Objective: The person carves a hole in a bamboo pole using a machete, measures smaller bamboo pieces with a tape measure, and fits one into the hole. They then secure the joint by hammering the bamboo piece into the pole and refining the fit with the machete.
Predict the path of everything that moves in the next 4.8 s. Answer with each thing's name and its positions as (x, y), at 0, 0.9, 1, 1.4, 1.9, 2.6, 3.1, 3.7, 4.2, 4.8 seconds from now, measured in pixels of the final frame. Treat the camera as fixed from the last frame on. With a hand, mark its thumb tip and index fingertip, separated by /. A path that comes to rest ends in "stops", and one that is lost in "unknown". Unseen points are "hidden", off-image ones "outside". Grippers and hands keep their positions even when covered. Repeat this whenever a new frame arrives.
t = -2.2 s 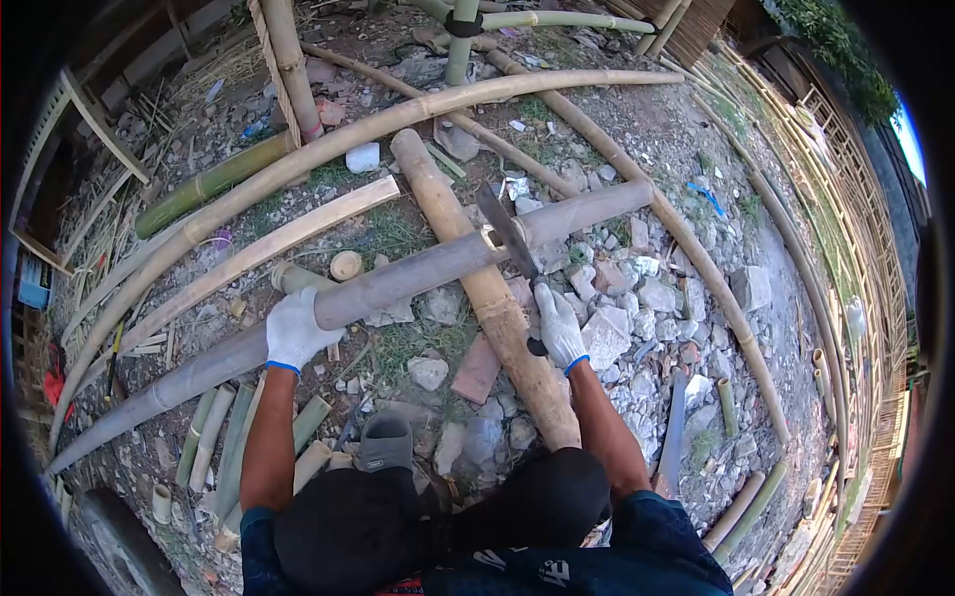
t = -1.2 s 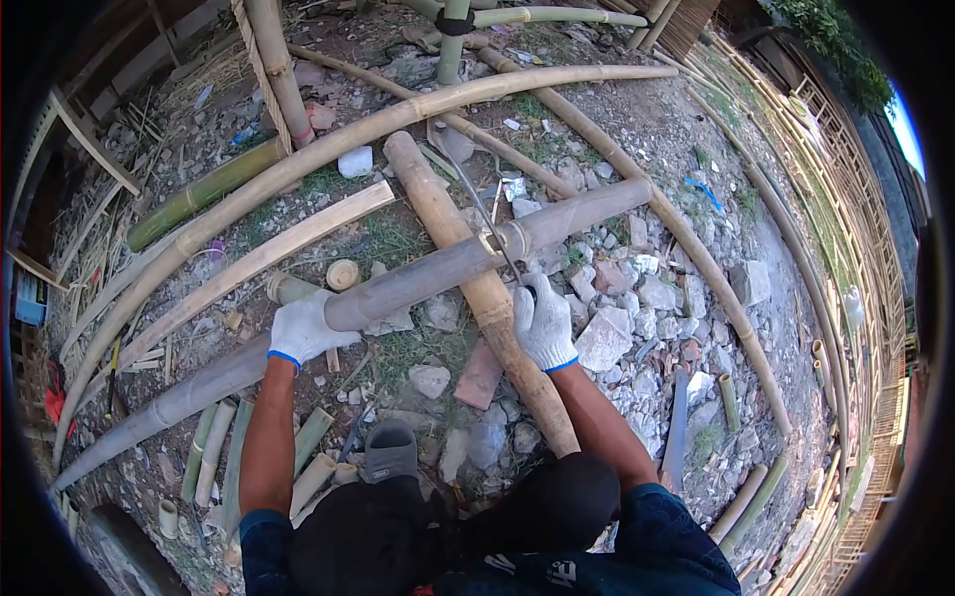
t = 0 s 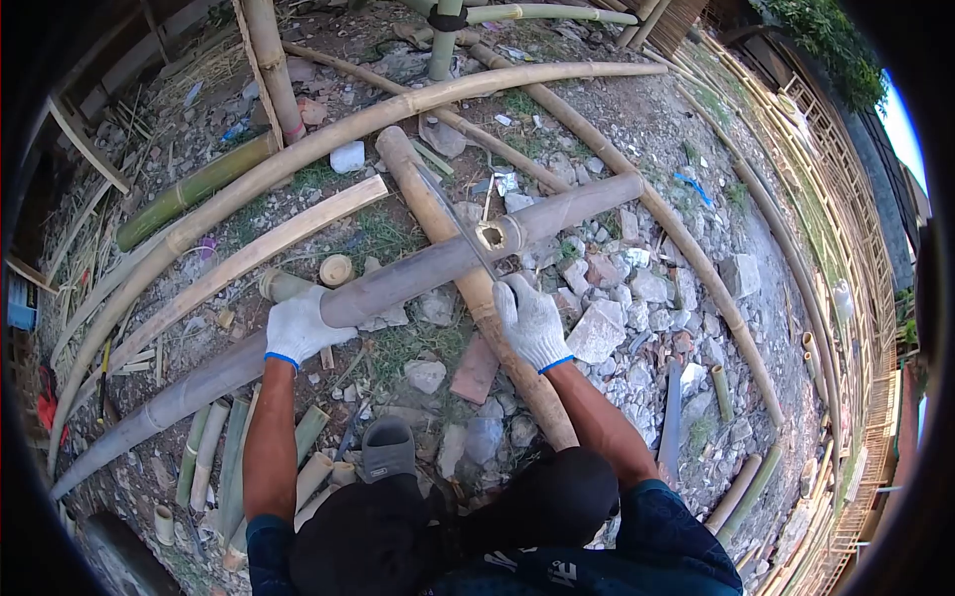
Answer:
machete: (480, 256) (504, 263) (513, 264) (527, 264) (599, 218) (609, 219) (528, 259) (524, 266) (556, 223) (566, 230)
right hand: (502, 286)/(506, 286) (512, 286)/(520, 282) (520, 279)/(527, 285) (540, 279)/(539, 279) (574, 246)/(569, 247) (587, 246)/(578, 252) (536, 272)/(544, 275) (527, 282)/(531, 280) (553, 244)/(554, 245) (543, 259)/(546, 264)

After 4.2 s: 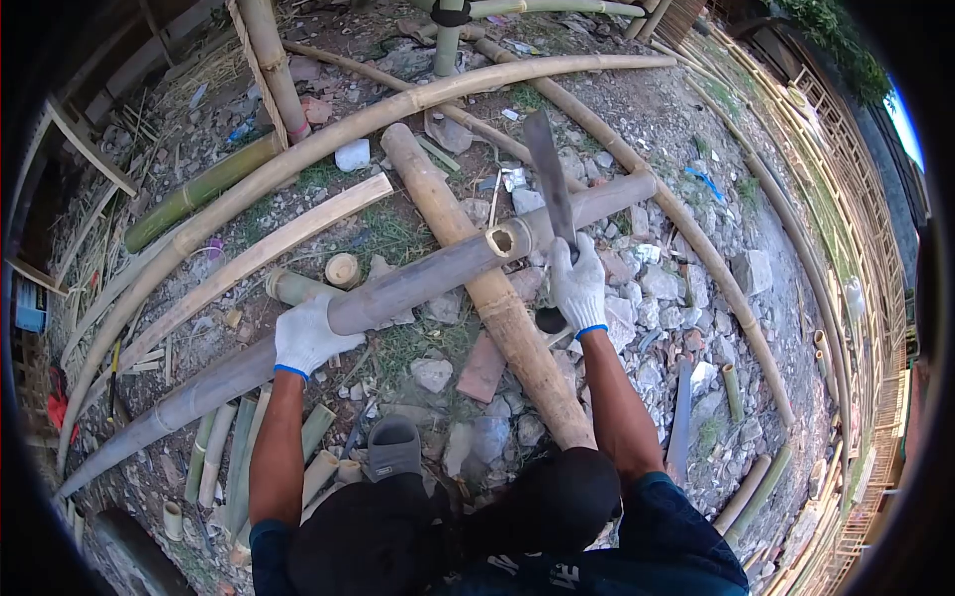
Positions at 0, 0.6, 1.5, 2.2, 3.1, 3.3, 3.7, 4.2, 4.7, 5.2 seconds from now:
machete: (561, 221) (572, 228) (515, 259) (501, 248) (504, 273) (504, 228) (510, 276) (496, 237) (515, 275) (597, 221)
right hand: (558, 242)/(560, 243) (548, 258)/(552, 262) (519, 280)/(530, 276) (510, 272)/(522, 271) (516, 282)/(530, 280) (506, 276)/(521, 276) (514, 288)/(526, 288) (506, 267)/(519, 271) (522, 300)/(537, 301) (581, 250)/(573, 255)

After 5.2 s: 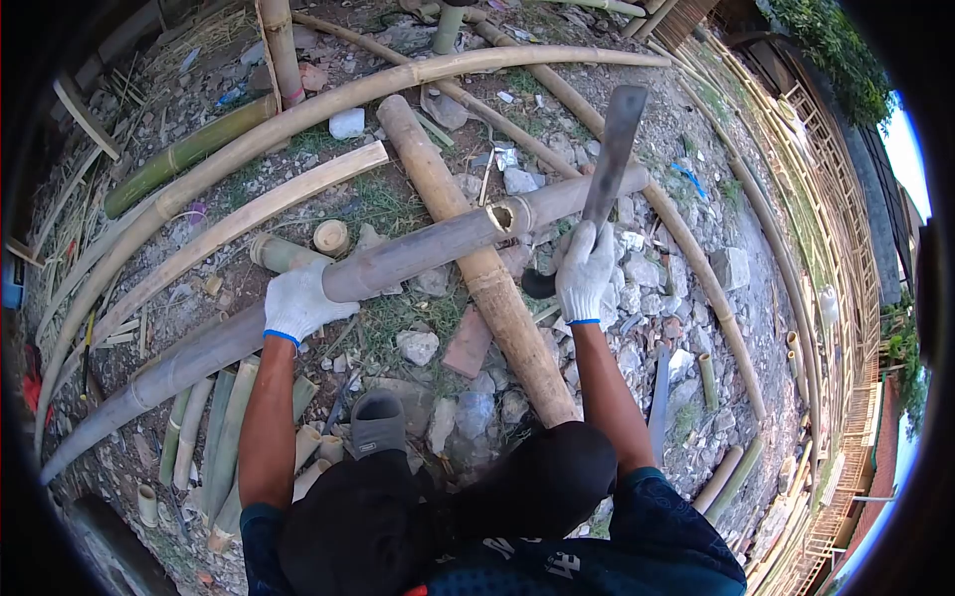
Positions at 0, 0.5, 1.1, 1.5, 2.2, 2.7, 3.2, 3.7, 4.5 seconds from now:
machete: (600, 198) (530, 239) (510, 225) (558, 192) (545, 227) (577, 269) (560, 280) (542, 279) (542, 279)
long grey bamboo pole with a hole: (355, 276) (357, 278) (361, 277) (359, 275) (358, 274) (360, 279) (358, 274) (337, 293) (307, 308)
left hand: (355, 311)/(330, 279) (355, 306)/(325, 276) (360, 310)/(329, 275) (359, 311)/(331, 274) (357, 314)/(330, 276) (358, 311)/(328, 268) (362, 309)/(332, 267) (452, 375)/(421, 333) (402, 436)/(389, 415)
right hand: (581, 225)/(571, 230) (534, 244)/(535, 248) (520, 264)/(529, 262) (561, 222)/(561, 224) (544, 245)/(542, 248) (577, 290)/(581, 295) (561, 317)/(577, 298) (476, 273)/(496, 230) (396, 291)/(387, 243)

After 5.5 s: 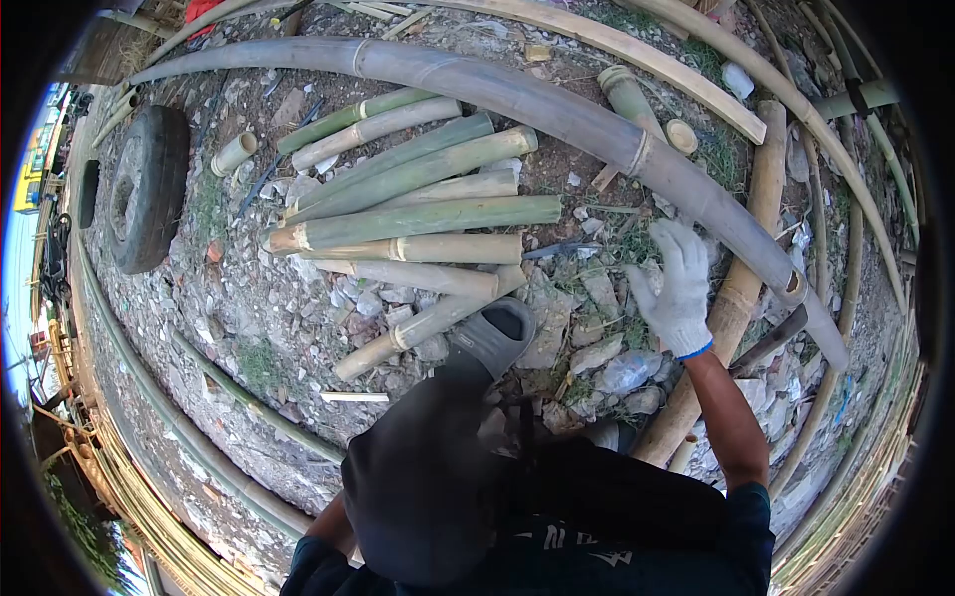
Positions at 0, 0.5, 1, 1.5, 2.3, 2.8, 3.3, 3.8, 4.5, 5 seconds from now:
orange and black tape measure: hidden hidden hidden hidden hidden hidden hidden hidden (545, 495) (635, 367)
bunch of short bamboo pieces: (410, 247) (410, 247) (410, 247) (410, 247) (410, 247) (419, 294) (397, 316) stops
crumpled clear plastic scrap: hidden (498, 433) (562, 403) (309, 239) (225, 259) stops
left hand: (427, 432)/(422, 417) (439, 447)/(434, 435) (410, 404)/(415, 396) (484, 442)/(481, 418) (418, 443)/(404, 428) (430, 277)/(402, 259) (456, 217)/(462, 193) (691, 394)/(703, 392) (624, 331)/(627, 326) (636, 390)/(645, 339)
right hand: (638, 269)/(655, 227) (499, 432)/(515, 399) (553, 423)/(554, 403) (440, 279)/(434, 226) (747, 241)/(736, 225) (726, 331)/(718, 318) (657, 439)/(652, 432) (579, 483)/(580, 480) (542, 486)/(561, 498) (673, 348)/(646, 358)

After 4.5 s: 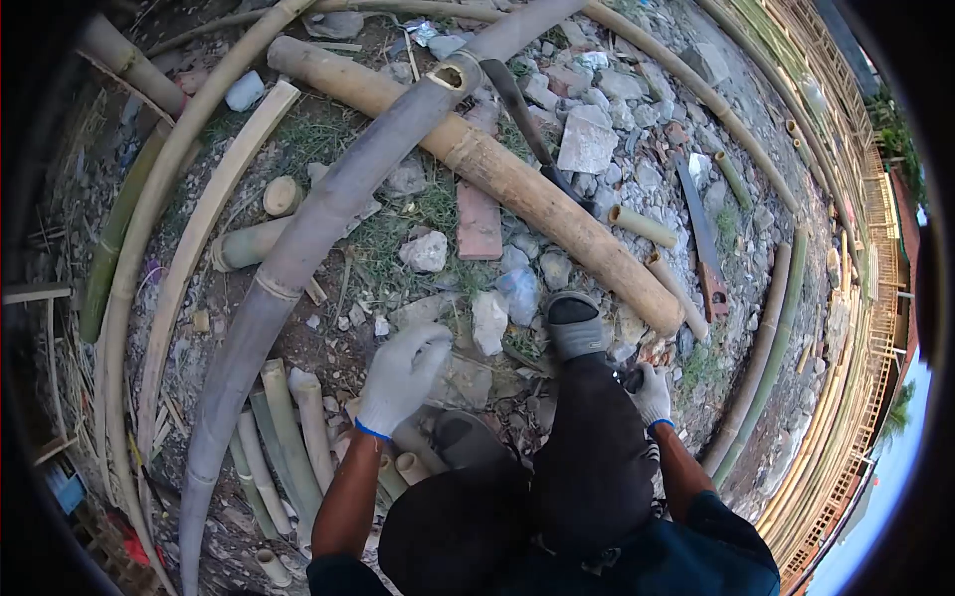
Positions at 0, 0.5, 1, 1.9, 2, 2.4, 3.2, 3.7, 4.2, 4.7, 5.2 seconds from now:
machete: (537, 146) (537, 146) (537, 146) (537, 146) (537, 146) (537, 146) (537, 146) (537, 146) (537, 146) (535, 137) (554, 132)
orange and black tape measure: (633, 378) (502, 315) (447, 378) (437, 409) (383, 393) (303, 330) (287, 333) (347, 322) (451, 323) stops
green bamboo piece with a notched end: (293, 447) (293, 447) (293, 447) (293, 447) (293, 447) (293, 447) (293, 447) (277, 522) outside (261, 534) (207, 428)
left hand: (441, 346)/(441, 333) (498, 361)/(456, 321) (436, 429)/(444, 404) (415, 481)/(422, 479) (371, 538)/(375, 530) (353, 580)/(350, 574) (343, 572)/(342, 565) (325, 583)/(321, 573) outside outside unknown
right hand: (619, 387)/(639, 366) (464, 307)/(482, 313) (443, 430)/(411, 409) (437, 457)/(415, 426) (386, 445)/(373, 405) (292, 357)/(282, 345) (276, 343)/(274, 324) (338, 344)/(314, 333) (451, 293)/(430, 257) (551, 176)/(568, 148) (563, 162)/(567, 158)

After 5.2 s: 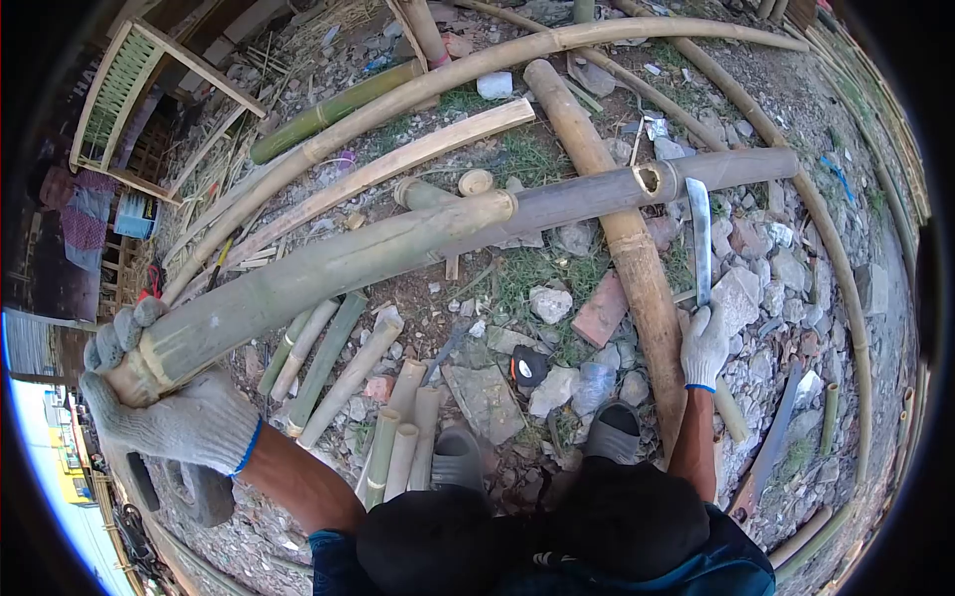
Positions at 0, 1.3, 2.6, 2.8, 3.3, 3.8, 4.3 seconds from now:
machete: (703, 276) (520, 239) (650, 332) (659, 332) (650, 331) (665, 331) (664, 330)
green bamboo piece with a notched end: (321, 273) (343, 284) (503, 322) (511, 324) (468, 308) (495, 323) (493, 313)
left hand: (94, 385)/(108, 360) (137, 412)/(143, 367) (297, 346)/(331, 277) (283, 389)/(343, 306) (281, 269)/(305, 219) (311, 266)/(326, 283) (352, 238)/(361, 263)
right hand: (695, 305)/(702, 305) (540, 272)/(546, 280) (651, 377)/(645, 383) (655, 370)/(652, 374) (648, 371)/(644, 379) (660, 365)/(656, 376) (658, 366)/(649, 377)

